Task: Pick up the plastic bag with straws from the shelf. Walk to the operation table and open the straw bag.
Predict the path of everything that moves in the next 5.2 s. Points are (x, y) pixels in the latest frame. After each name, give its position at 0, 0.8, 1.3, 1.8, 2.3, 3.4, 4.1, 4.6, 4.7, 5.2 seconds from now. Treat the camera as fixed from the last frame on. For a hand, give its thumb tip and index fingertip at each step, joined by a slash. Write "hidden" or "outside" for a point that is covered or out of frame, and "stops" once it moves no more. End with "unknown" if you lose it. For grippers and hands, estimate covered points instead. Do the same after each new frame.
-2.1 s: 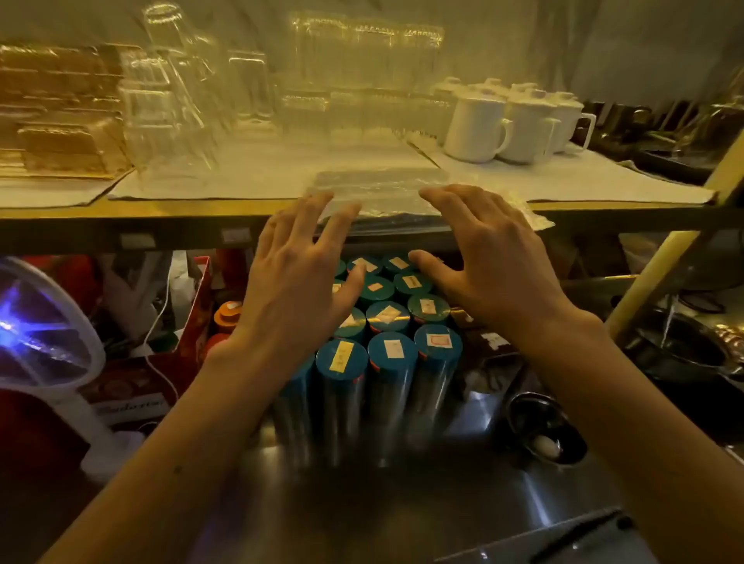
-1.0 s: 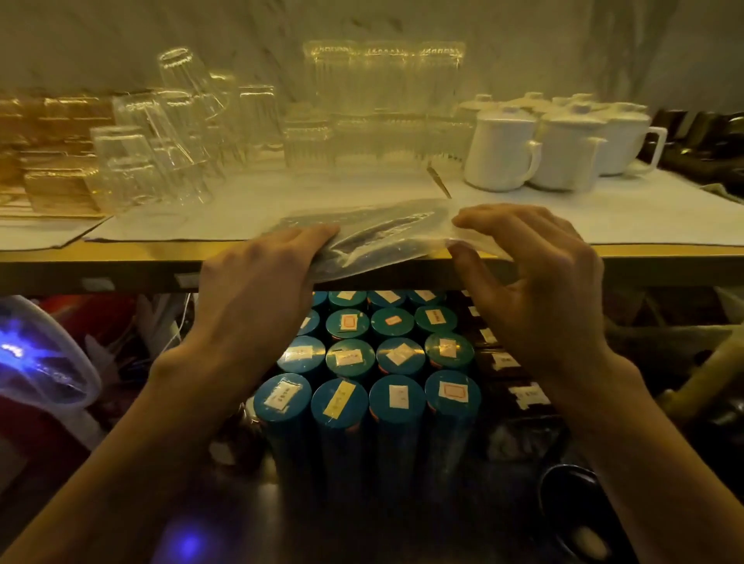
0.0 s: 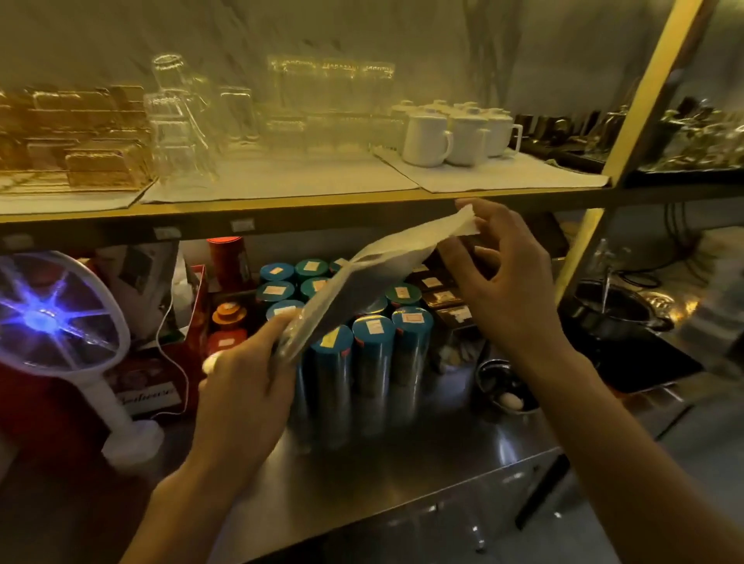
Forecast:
clear plastic bag of black straws: (366, 273) outside hidden hidden hidden hidden hidden hidden hidden hidden
left hand: (299, 345)/(312, 322) outside outside unknown
right hand: (450, 239)/(463, 200) outside unknown

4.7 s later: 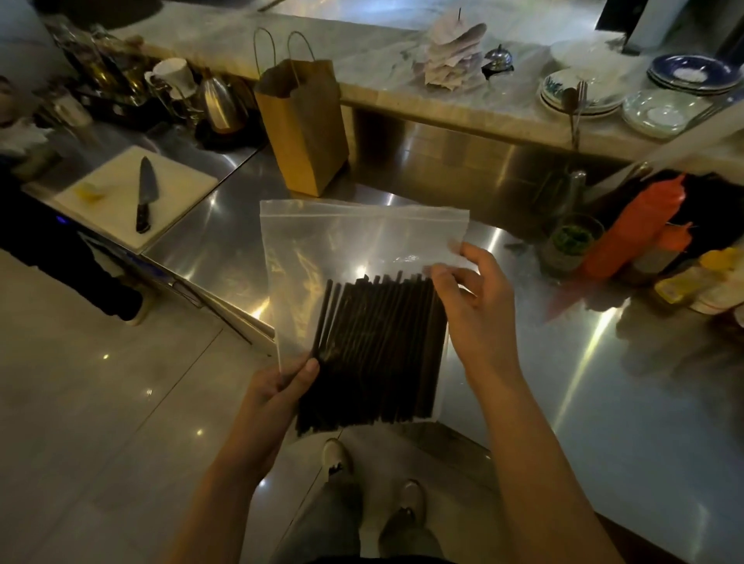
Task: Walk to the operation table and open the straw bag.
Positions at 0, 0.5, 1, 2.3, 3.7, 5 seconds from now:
clear plastic bag of black straws: (365, 316) (364, 277) (317, 228) (348, 257) (351, 262) (356, 214)
left hand: (310, 368)/(335, 361) (316, 319)/(333, 306) (270, 213)/(249, 201) (343, 228)/(352, 229) (359, 237)/(364, 242) (350, 217)/(355, 230)
right hand: (438, 264)/(449, 241) (431, 201)/(430, 197) (373, 187)/(373, 173) (356, 247)/(351, 242) (370, 230)/(360, 240) (362, 209)/(350, 231)

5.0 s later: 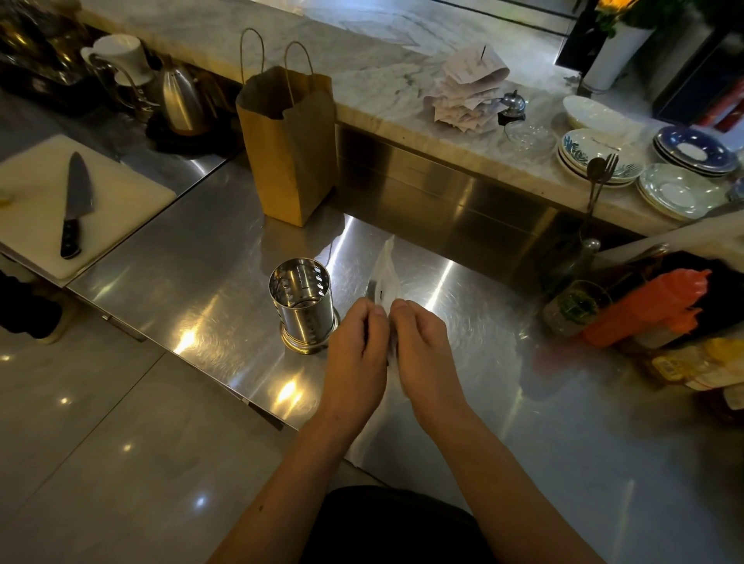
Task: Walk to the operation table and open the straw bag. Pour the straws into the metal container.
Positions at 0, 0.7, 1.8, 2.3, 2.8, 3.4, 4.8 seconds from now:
clear plastic bag of black straws: (387, 308) (391, 313) (384, 326) (384, 323) (398, 351) (385, 357) (373, 355)
left hand: (379, 311)/(386, 331) (366, 308)/(378, 331) (318, 308)/(335, 326) (308, 314)/(327, 329) (338, 338)/(324, 316) (344, 316)/(352, 311) (338, 311)/(336, 290)
right hand: (395, 303)/(376, 327) (413, 299)/(403, 333) (455, 292)/(443, 327) (467, 291)/(455, 325) (433, 296)/(436, 336) (411, 324)/(424, 344) (427, 300)/(414, 293)

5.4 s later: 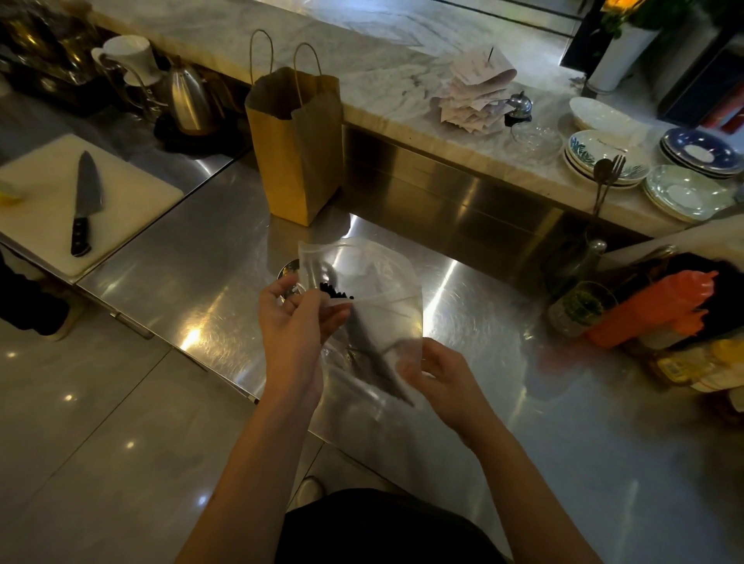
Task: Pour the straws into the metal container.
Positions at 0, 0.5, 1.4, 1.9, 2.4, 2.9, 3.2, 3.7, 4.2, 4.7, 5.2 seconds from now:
clear plastic bag of black straws: (370, 331) (383, 318) (369, 332) (355, 337) (323, 340) (322, 347) (328, 345) (367, 324) (395, 304) (403, 286) (407, 271)
left hand: (322, 295)/(301, 274) (322, 314)/(327, 320) (353, 355)/(359, 337) (341, 358)/(347, 343) (306, 348)/(331, 339) (307, 359)/(328, 343) (304, 374)/(321, 358) (328, 349)/(354, 336) (338, 324)/(357, 317) (355, 304)/(375, 301) (368, 294)/(392, 287)
right hand: (400, 364)/(397, 349) (427, 306)/(414, 309) (397, 325)/(396, 317) (387, 321)/(385, 310) (385, 329)/(371, 339) (384, 336)/(372, 350) (406, 330)/(400, 327) (388, 413)/(383, 372) (419, 372)/(420, 343) (433, 342)/(433, 311) (458, 307)/(451, 284)

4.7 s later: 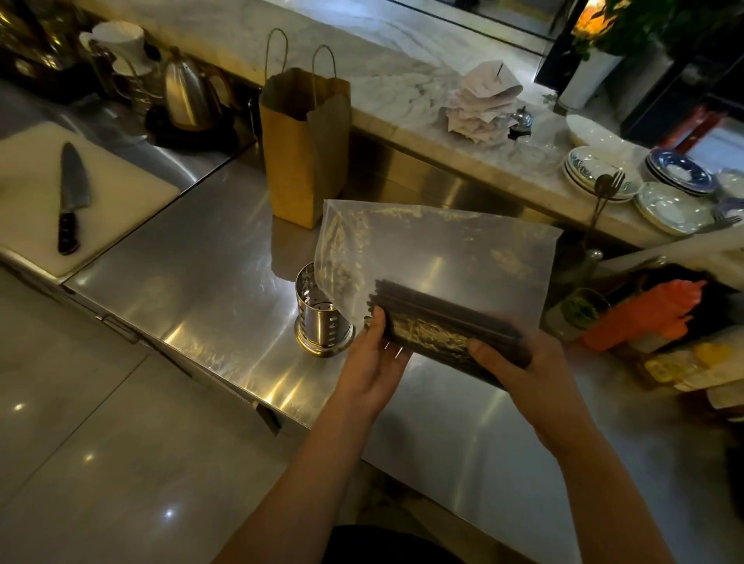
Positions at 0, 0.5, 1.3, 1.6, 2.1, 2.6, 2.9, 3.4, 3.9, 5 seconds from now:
clear plastic bag of black straws: (436, 291) (438, 276) (386, 252) (380, 248) (376, 243) (377, 235) (373, 236) (369, 239) (366, 241) (355, 235)
left hand: (384, 307)/(398, 305) (396, 298)/(416, 291) (374, 285)/(401, 286) (374, 282)/(401, 282) (368, 281)/(397, 280) (365, 276)/(396, 276) (363, 276)/(393, 276) (364, 276)/(394, 276) (364, 278)/(391, 277) (358, 278)/(384, 272)
right hand: (475, 345)/(476, 315) (498, 311)/(487, 289) (440, 280)/(434, 264) (436, 274)/(432, 261) (431, 271)/(429, 257) (429, 263)/(432, 247) (426, 261)/(428, 244) (426, 257)/(427, 242) (427, 261)/(423, 246) (412, 248)/(414, 228)

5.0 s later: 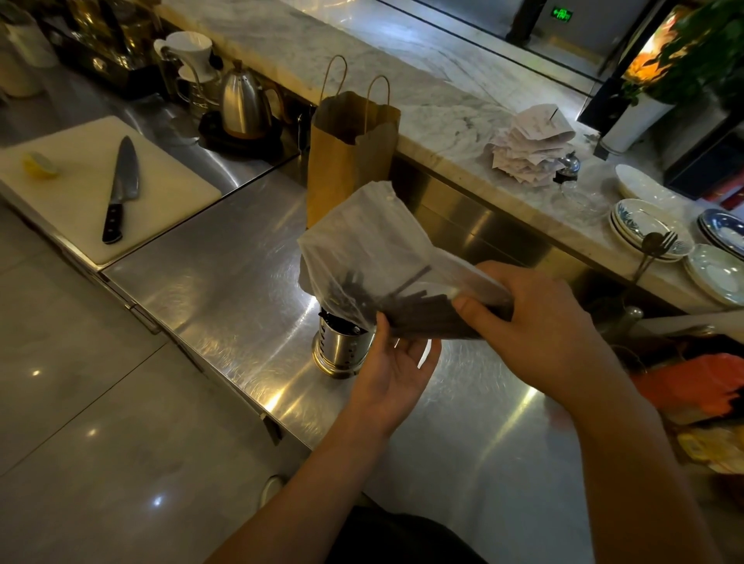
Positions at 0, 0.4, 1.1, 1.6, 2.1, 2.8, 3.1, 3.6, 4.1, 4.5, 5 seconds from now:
right hand: (455, 298)/(456, 273) (453, 292)/(455, 285) (452, 286)/(453, 276) (454, 282)/(455, 271) (457, 280)/(460, 274) (454, 278)/(455, 270) (460, 273)/(464, 264) (454, 270)/(457, 266) (460, 263)/(461, 255) stops

